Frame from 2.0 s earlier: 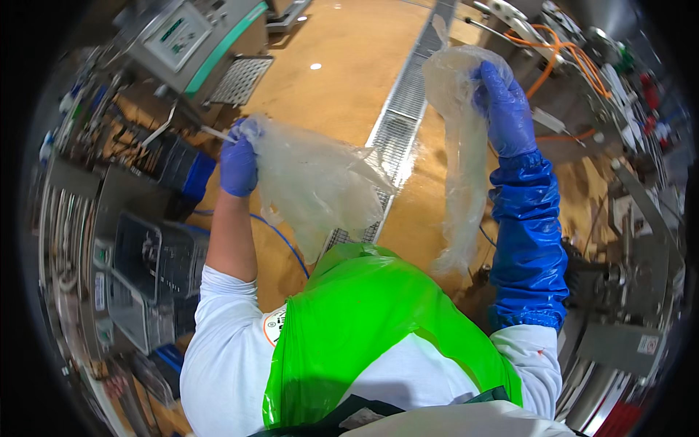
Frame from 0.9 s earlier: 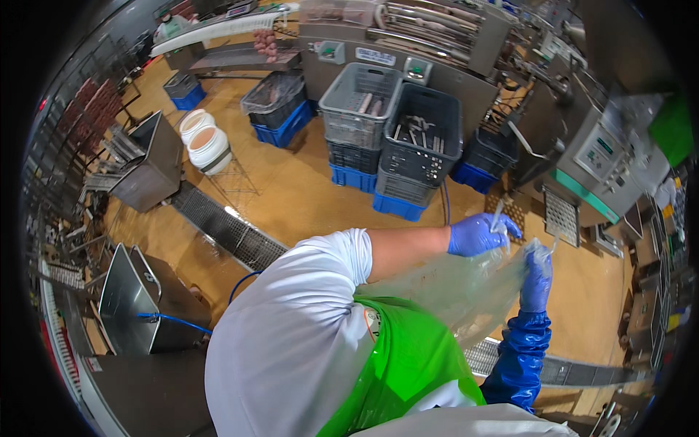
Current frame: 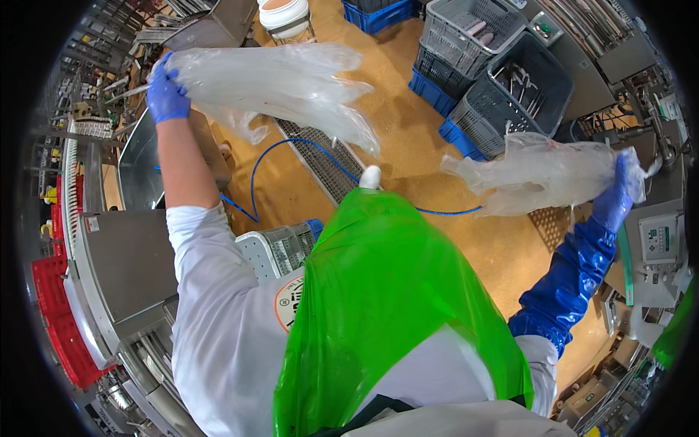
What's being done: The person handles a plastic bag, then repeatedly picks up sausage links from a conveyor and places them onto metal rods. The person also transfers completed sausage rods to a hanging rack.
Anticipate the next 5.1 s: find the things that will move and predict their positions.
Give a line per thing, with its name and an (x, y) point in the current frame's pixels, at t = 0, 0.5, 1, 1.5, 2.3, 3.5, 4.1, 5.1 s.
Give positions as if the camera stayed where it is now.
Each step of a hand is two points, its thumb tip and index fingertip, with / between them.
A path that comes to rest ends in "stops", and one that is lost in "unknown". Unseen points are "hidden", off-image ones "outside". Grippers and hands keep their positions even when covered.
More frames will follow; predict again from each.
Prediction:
clear plastic bags: (268, 85) (233, 115) (296, 57) (325, 0) outside outside outside outside
clear plastic bags: (541, 175) (473, 86) (357, 34) outside outside outside outside outside
left hand: (162, 63)/(169, 54) (190, 68)/(195, 63) outside outside outside outside outside unknown
right hand: (622, 159)/(624, 149) outside outside outside outside outside outside unknown

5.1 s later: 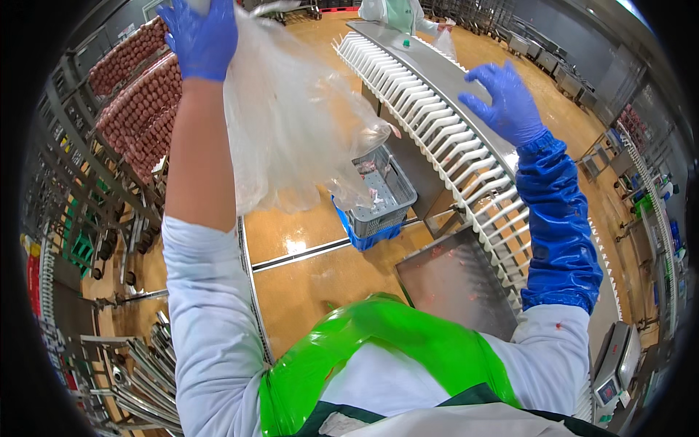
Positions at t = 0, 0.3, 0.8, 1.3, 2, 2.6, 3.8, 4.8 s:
clear plastic bags: (289, 120) (292, 129) (309, 101) (315, 74) (423, 23) stops
clear plastic bags: (295, 120) (295, 139) (311, 115) (317, 79) (327, 44) (327, 44) hidden hidden
left hand: outside (257, 50)/(262, 52) (292, 28)/(295, 34) (319, 15)/(319, 19) (320, 13)/(312, 16) (314, 135)/(310, 138) (342, 160)/(343, 161) (355, 165)/(355, 167)
right hand: (469, 96)/(477, 85) (472, 137)/(487, 120) (433, 107)/(446, 92) (441, 99)/(453, 93) (431, 186)/(447, 191) (369, 248)/(378, 260) (286, 341)/(289, 346) (294, 345)/(288, 345)

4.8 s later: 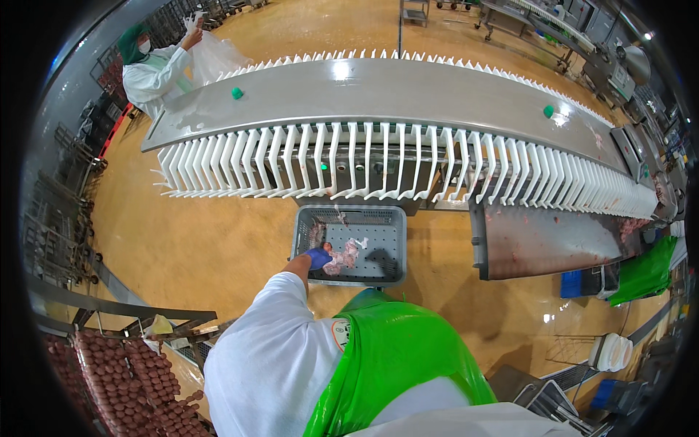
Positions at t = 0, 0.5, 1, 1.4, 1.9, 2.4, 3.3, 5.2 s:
left hand: (332, 259)/(329, 258) (335, 263)/(332, 262) (334, 285)/(330, 284) (319, 304)/(318, 299) (326, 300)/(324, 295) (338, 297)/(332, 294) (319, 301)/(314, 296) (376, 282)/(370, 275)
right hand: (476, 378)/(474, 382) (491, 362)/(487, 364) (500, 348)/(498, 348) (501, 336)/(499, 337) (502, 341)/(499, 343) (501, 347)/(498, 349) (495, 347)/(493, 347) (488, 379)/(490, 377)

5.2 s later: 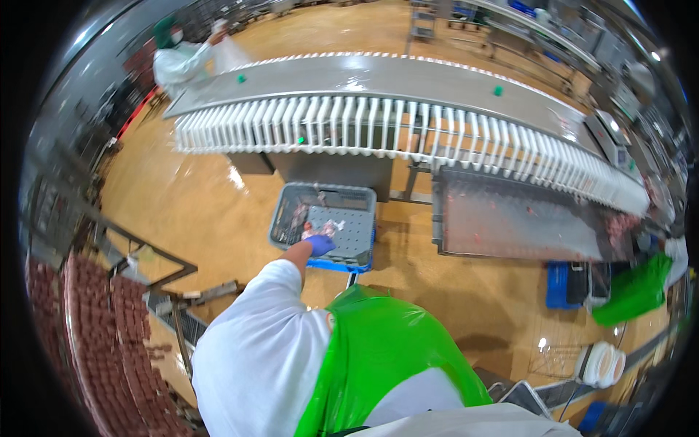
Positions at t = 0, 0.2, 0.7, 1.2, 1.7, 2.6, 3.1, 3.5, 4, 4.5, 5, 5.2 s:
left hand: (333, 249)/(330, 245) (328, 253)/(325, 252) (317, 253)/(314, 254) (334, 222)/(330, 227) (334, 236)/(331, 236) (471, 231)/(465, 228) (517, 218)/(512, 216) (541, 226)/(536, 223) (516, 228)/(509, 227) (509, 252)/(502, 251) (520, 215)/(515, 213) (520, 218)/(516, 217)
right hand: (458, 373)/(461, 371) (467, 356)/(466, 357) (480, 334)/(477, 338) (470, 349)/(474, 350) (488, 332)/(486, 337) (540, 320)/(536, 322) (566, 311)/(563, 314) (589, 290)/(586, 293) (603, 234)/(601, 233) (595, 237)/(592, 237) (601, 258)/(598, 259) (603, 266)/(600, 266)

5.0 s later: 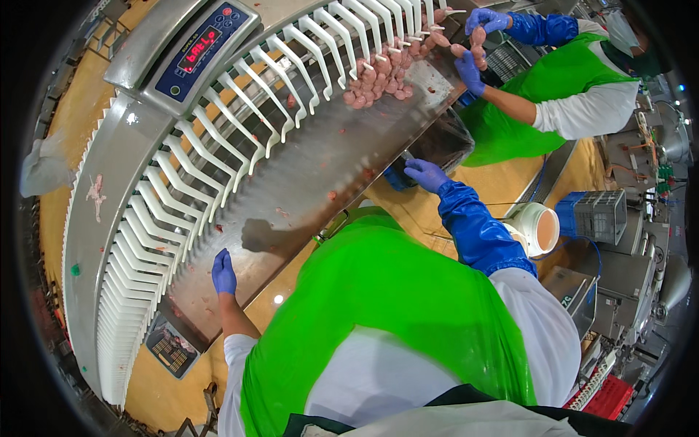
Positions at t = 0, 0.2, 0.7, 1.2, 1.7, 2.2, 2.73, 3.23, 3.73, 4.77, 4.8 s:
string of sausage links: (382, 79) (382, 79) (382, 79) (379, 77) (371, 87) (369, 83) (369, 83) (369, 83) (364, 89) (368, 87) (371, 84)
left hand: (225, 256)/(224, 251) (234, 248)/(233, 243) (231, 263)/(230, 259) (278, 253)/(274, 250) (289, 267)/(284, 264) (322, 211)/(320, 213) (307, 194)/(299, 185) (280, 233)/(274, 228) (298, 226)/(288, 226) (303, 230)/(295, 229) (303, 230)/(296, 229)
right hand: (406, 171)/(407, 164) (419, 178)/(421, 170) (414, 133)/(414, 126) (386, 82)/(384, 72) (385, 110)/(382, 108) (424, 128)/(421, 121) (428, 164)/(427, 156) (425, 108)/(424, 101) (421, 51)/(419, 44) (427, 57)/(440, 41) (431, 50)/(450, 33)

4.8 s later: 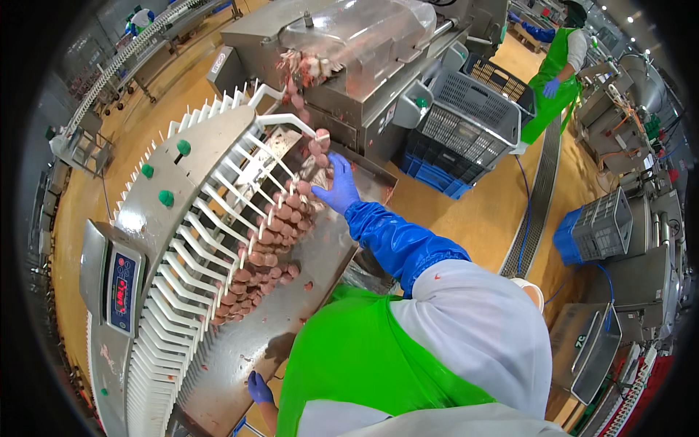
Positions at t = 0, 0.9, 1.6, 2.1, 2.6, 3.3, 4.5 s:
string of sausage links: (271, 246) (271, 246) (270, 258) (262, 253) (259, 257) (248, 284) (255, 273)
left hand: (257, 374)/(254, 371) (261, 379)/(257, 376) (263, 378)/(259, 376) (258, 379)/(255, 378) (285, 403)/(284, 403) (261, 403)/(259, 403) (273, 405)/(271, 404)
right hand: (315, 189)/(331, 155) (315, 216)/(319, 210) (317, 197)/(318, 200) (313, 168)/(323, 139) (317, 188)/(316, 178) (304, 212)/(305, 208) (313, 237)/(317, 227)

